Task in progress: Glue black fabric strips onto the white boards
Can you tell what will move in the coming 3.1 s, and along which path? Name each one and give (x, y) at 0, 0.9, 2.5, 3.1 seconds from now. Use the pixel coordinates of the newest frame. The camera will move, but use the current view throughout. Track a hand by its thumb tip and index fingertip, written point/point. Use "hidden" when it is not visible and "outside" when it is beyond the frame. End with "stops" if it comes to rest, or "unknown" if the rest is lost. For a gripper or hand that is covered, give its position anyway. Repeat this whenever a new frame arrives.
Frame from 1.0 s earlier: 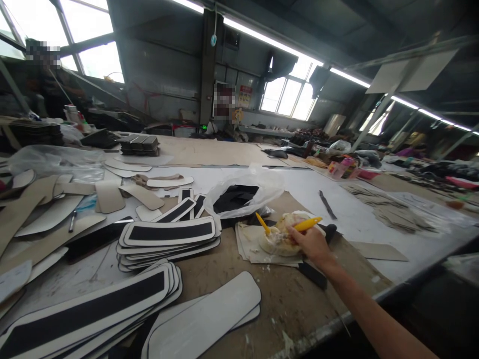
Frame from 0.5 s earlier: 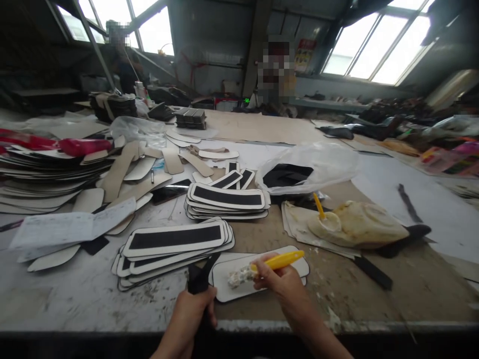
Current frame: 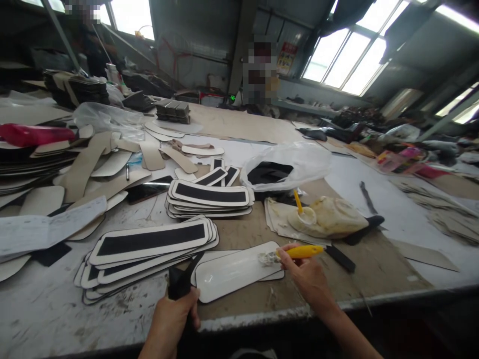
yellow-handled glue brush: (293, 254) (311, 254) (243, 261) (213, 258)
bunch of black fabric strips: (181, 281) (181, 281) (166, 337) (205, 316)
black fabric strip: hidden hidden (268, 291) (234, 270)
left hand: (201, 285)/(196, 311) (201, 284)/(194, 308) (190, 335)/(191, 341) (175, 323)/(201, 281)
right hand: (279, 250)/(279, 253) (293, 250)/(294, 252) (236, 272)/(246, 281) (213, 268)/(217, 266)

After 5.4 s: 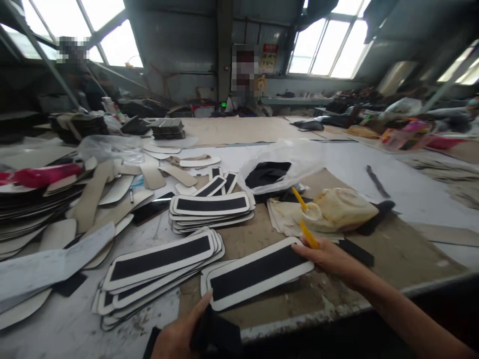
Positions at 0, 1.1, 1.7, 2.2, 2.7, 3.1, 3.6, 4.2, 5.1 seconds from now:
yellow-handled glue brush: (311, 240) (280, 264) (246, 248) (263, 232) (247, 266) (263, 261) (294, 259) (320, 257) (235, 356)
bunch of black fabric strips: hidden (107, 343) (73, 318) (75, 348) (182, 284) (188, 283) (190, 294) (189, 300) (148, 334)
white rounded board: (260, 273) (206, 309) (178, 288) (168, 252) stops
black fabric strip: (260, 273) (209, 307) (178, 287) (168, 252) stops
right hand: (290, 245)/(305, 254) (258, 269)/(270, 282) (225, 246)/(234, 259) (247, 224)/(248, 238) (234, 259)/(233, 269) (249, 259)/(252, 266) (272, 255)/(273, 260) (308, 252)/(310, 255) outside

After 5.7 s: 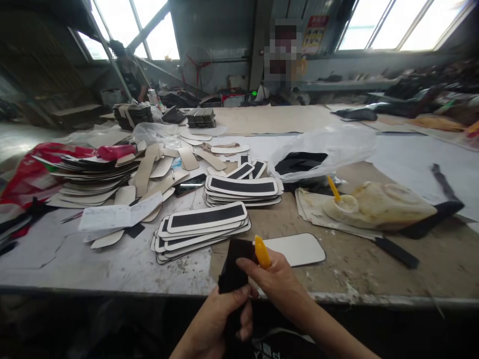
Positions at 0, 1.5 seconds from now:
yellow-handled glue brush: (263, 255) (254, 245)
bunch of black fabric strips: (232, 279) (244, 313)
black fabric strip: (239, 261) (268, 258)
left hand: (248, 285)/(254, 297) (227, 305)/(237, 289)
right hand: (240, 257)/(247, 265) (252, 250)/(256, 254)

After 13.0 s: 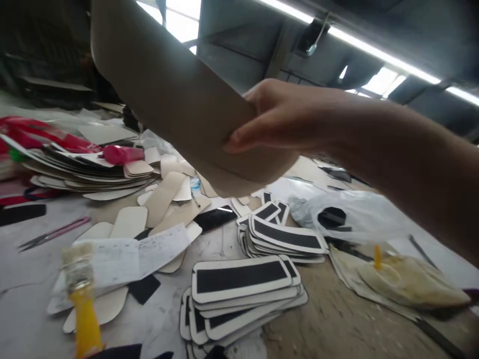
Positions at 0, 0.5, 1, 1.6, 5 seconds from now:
yellow-handled glue brush: hidden hidden (237, 290) (284, 282) outside
bunch of black fabric strips: hidden hidden outside (304, 353) (301, 346)
stack of plain white boards: (191, 105) (329, 338) outside outside (386, 355)
right hand: (230, 147)/(225, 146) outside/(366, 346) outside outside outside/(470, 328)

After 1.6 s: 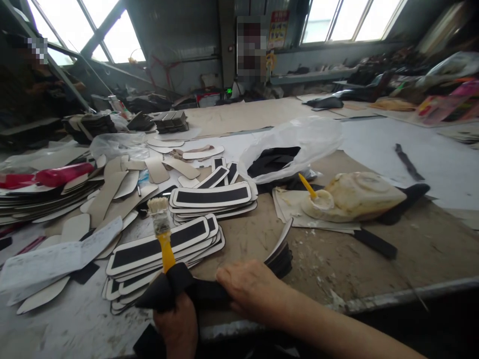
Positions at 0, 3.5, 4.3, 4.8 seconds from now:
yellow-handled glue brush: (165, 242) (349, 233) (307, 245) (247, 271)
bunch of black fabric strips: (171, 289) (160, 286) (172, 291) (170, 296)
stack of plain white boards: (243, 284) (235, 275) stops
left hand: (182, 274)/(185, 269) (176, 281)/(186, 295) (194, 290)/(190, 301) (188, 300)/(172, 321)
right hand: (230, 298)/(223, 285) (348, 225)/(334, 232) (294, 243)/(295, 244) (238, 266)/(239, 272)

